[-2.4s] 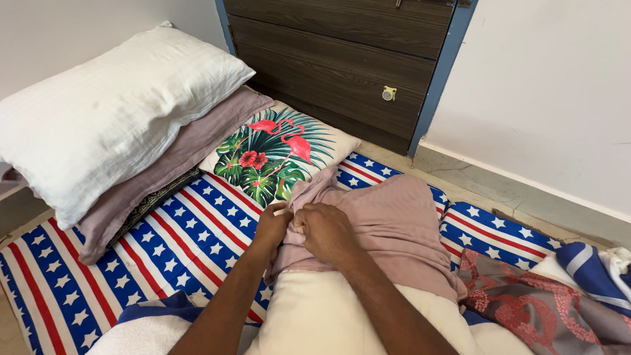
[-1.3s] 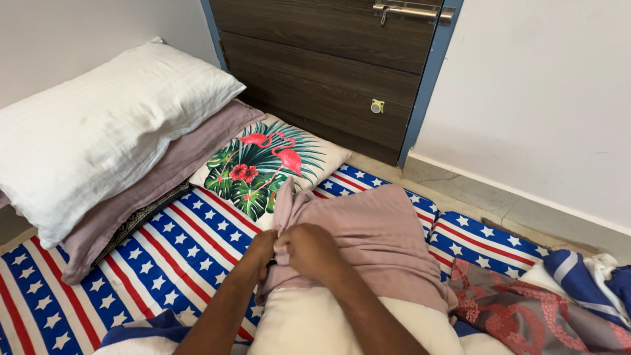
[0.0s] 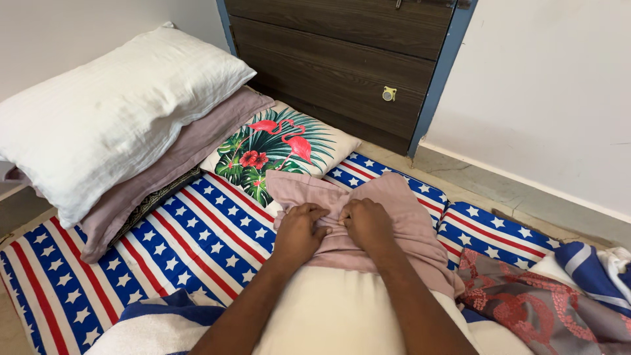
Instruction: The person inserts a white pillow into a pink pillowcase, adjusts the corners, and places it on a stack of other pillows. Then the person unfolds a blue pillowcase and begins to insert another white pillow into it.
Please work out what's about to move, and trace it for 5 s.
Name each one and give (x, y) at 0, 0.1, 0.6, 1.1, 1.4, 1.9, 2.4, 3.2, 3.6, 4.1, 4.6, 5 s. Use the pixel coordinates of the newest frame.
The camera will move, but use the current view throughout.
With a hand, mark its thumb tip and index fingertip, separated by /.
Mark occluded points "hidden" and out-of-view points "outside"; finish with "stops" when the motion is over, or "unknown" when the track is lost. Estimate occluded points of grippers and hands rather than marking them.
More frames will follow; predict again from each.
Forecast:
pink striped pillowcase: (370, 222) (368, 223) (353, 227) (354, 227) (356, 229) (359, 229) (363, 230) (368, 233) (368, 234) (349, 234) (353, 238) (348, 237)
bare white pillow: (340, 311) (341, 311) (350, 310) (355, 311) (355, 314) (357, 312) (357, 310) (362, 311) (359, 311) (370, 315) (387, 325) (380, 325)
left hand: (329, 230)/(327, 212) (325, 228)/(323, 221) (320, 228)/(322, 226) (320, 229)/(323, 227) (320, 228)/(322, 226) (321, 228)/(320, 227) (322, 229)/(320, 226) (324, 230)/(321, 228) (356, 240)/(354, 228) (418, 221)/(407, 210) (434, 263)/(436, 259) (426, 248)/(432, 228)
right hand: (345, 221)/(344, 219) (347, 218)/(343, 219) (374, 222)/(362, 206) (392, 228)/(388, 228) (400, 228)/(397, 214) (419, 231)/(414, 232) (422, 230)/(425, 224) (437, 229)/(441, 227) (429, 235)/(426, 225) (422, 241)/(414, 240) (445, 211)/(432, 213) (437, 210)/(429, 217)

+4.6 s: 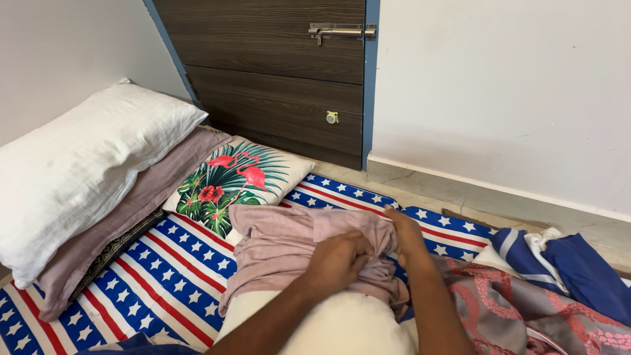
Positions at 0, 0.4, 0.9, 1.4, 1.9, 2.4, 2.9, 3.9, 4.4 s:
pink striped pillowcase: (304, 248) (301, 249) (306, 246) (302, 244) (335, 251) (339, 258) (347, 251) (315, 243) (312, 245)
bare white pillow: (340, 325) (337, 327) (341, 327) (334, 323) (331, 318) (332, 320) (335, 323) (312, 319) (310, 322)
left hand: (366, 260)/(367, 256) (362, 248)/(365, 229) (373, 234)/(355, 206) (351, 224)/(347, 210) (340, 222)/(341, 221) (348, 239)/(347, 234) (346, 242)/(344, 239) (282, 226)/(280, 221) (265, 228)/(267, 224)
right hand: (388, 212)/(380, 215) (384, 213)/(379, 220) (382, 231)/(389, 239) (371, 225)/(369, 227) (378, 228)/(380, 211) (387, 232)/(385, 228) (390, 240)/(391, 232) (351, 234)/(347, 229) (360, 232)/(357, 235)

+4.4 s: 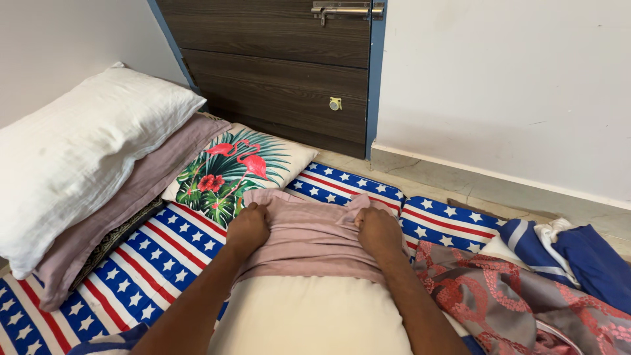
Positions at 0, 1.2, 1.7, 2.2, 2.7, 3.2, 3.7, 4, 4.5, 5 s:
pink striped pillowcase: (313, 237) (308, 235) (267, 135) (322, 148) (312, 155) (316, 146) (317, 147) (321, 165) (327, 163) (309, 193)
bare white pillow: (311, 316) (312, 307) (231, 262) (270, 268) (264, 267) (275, 271) (278, 278) (289, 269) (297, 271) (341, 283)
left hand: (264, 219)/(266, 215) (258, 242)/(254, 230) (247, 135)/(231, 102) (312, 181)/(313, 144) (288, 165)/(302, 147) (294, 154)/(295, 151) (295, 148)/(301, 135) (282, 167)/(287, 158) (287, 170)/(288, 178) (325, 241)/(326, 211)
right hand: (362, 224)/(359, 227) (352, 226)/(357, 218) (308, 231)/(317, 209) (316, 182)/(332, 154) (297, 209)/(308, 220) (311, 184)/(311, 162) (289, 210)/(300, 163) (327, 203)/(329, 189) (319, 195)/(333, 170) (355, 211)/(337, 191)

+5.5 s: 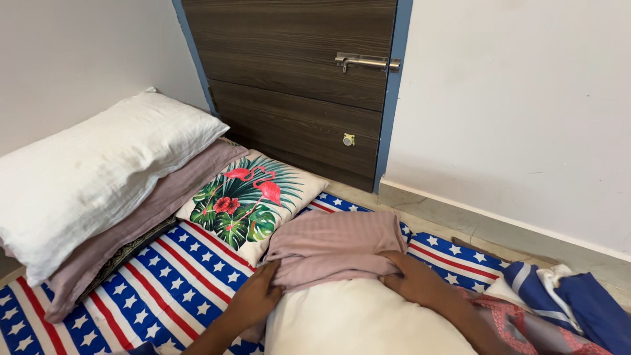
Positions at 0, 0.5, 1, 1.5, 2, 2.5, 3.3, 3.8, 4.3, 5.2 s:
pink striped pillowcase: (335, 248) (340, 240) (342, 251) (344, 251) (357, 235) (358, 244) (350, 245) (349, 246) (339, 248) (345, 245)
bare white pillow: (355, 319) (344, 319) (375, 323) (380, 323) (328, 309) (346, 319) (341, 334) (342, 341) (353, 335) (359, 336)
left hand: (281, 288)/(280, 259) (276, 273)/(272, 260) (287, 290)/(291, 297) (282, 294)/(282, 301) (275, 251)/(281, 242) (287, 279)/(292, 271) (289, 281)/(287, 277) (298, 289)/(300, 280) (318, 299)/(312, 282) (312, 288)/(309, 282)
right hand: (383, 282)/(381, 255) (318, 272)/(313, 253) (299, 289)/(303, 284) (300, 296)/(285, 270) (320, 224)/(317, 207) (309, 267)/(309, 261) (319, 261)/(319, 242) (321, 270)/(319, 272) (371, 269)/(378, 255) (408, 270)/(410, 259)

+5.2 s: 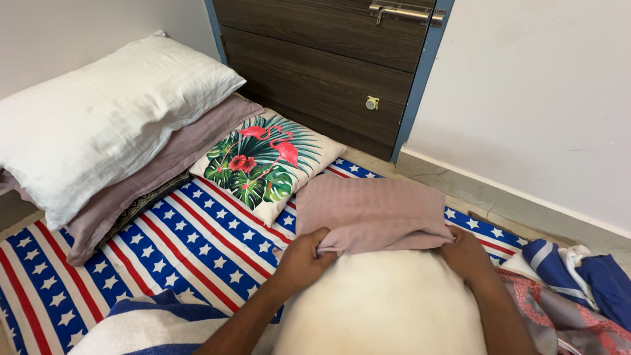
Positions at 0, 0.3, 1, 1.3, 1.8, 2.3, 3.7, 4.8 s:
pink striped pillowcase: (370, 215) (376, 178) (382, 215) (382, 208) (387, 203) (366, 87) (352, 184) (354, 188)
bare white pillow: (380, 304) (384, 281) (369, 306) (364, 303) (342, 295) (301, 233) (307, 273) (308, 265)
left hand: (337, 255)/(333, 249) (330, 244)/(328, 234) (318, 258)/(309, 252) (315, 262)/(305, 239) (307, 224)/(320, 217) (371, 151)/(380, 126) (305, 208)/(315, 190) (284, 214)/(285, 206)
right hand: (430, 244)/(432, 233) (437, 178)/(445, 166) (433, 266)/(442, 258) (367, 250)/(372, 216) (352, 226)/(350, 214) (341, 197)/(349, 182) (334, 223)/(331, 213) (336, 229)/(333, 219)

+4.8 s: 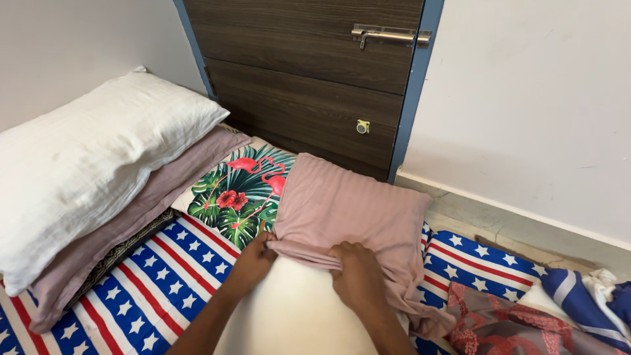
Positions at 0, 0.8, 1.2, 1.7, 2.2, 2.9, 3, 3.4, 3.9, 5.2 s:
pink striped pillowcase: (353, 219) (365, 222) (365, 228) (362, 223) (361, 225) (352, 234) (355, 234) (287, 183) (271, 179) (278, 187)
bare white pillow: (306, 311) (292, 322) (292, 328) (292, 326) (292, 332) (289, 345) (291, 341) (293, 311) (287, 290) (295, 303)
left hand: (277, 251)/(278, 242) (286, 257)/(290, 219) (283, 250)/(290, 238) (285, 253)/(285, 244) (280, 272)/(279, 259) (273, 276)/(276, 267) (272, 267)/(278, 263) (235, 226)/(219, 236) (222, 249)/(222, 240) (254, 265)/(248, 249)
right hand: (335, 268)/(332, 257) (310, 264)/(301, 248) (296, 263)/(302, 237) (323, 259)/(315, 246) (322, 263)/(314, 251) (299, 292)/(291, 278) (313, 282)/(304, 261) (367, 243)/(361, 230) (347, 253)/(347, 240) (353, 250)/(340, 221)

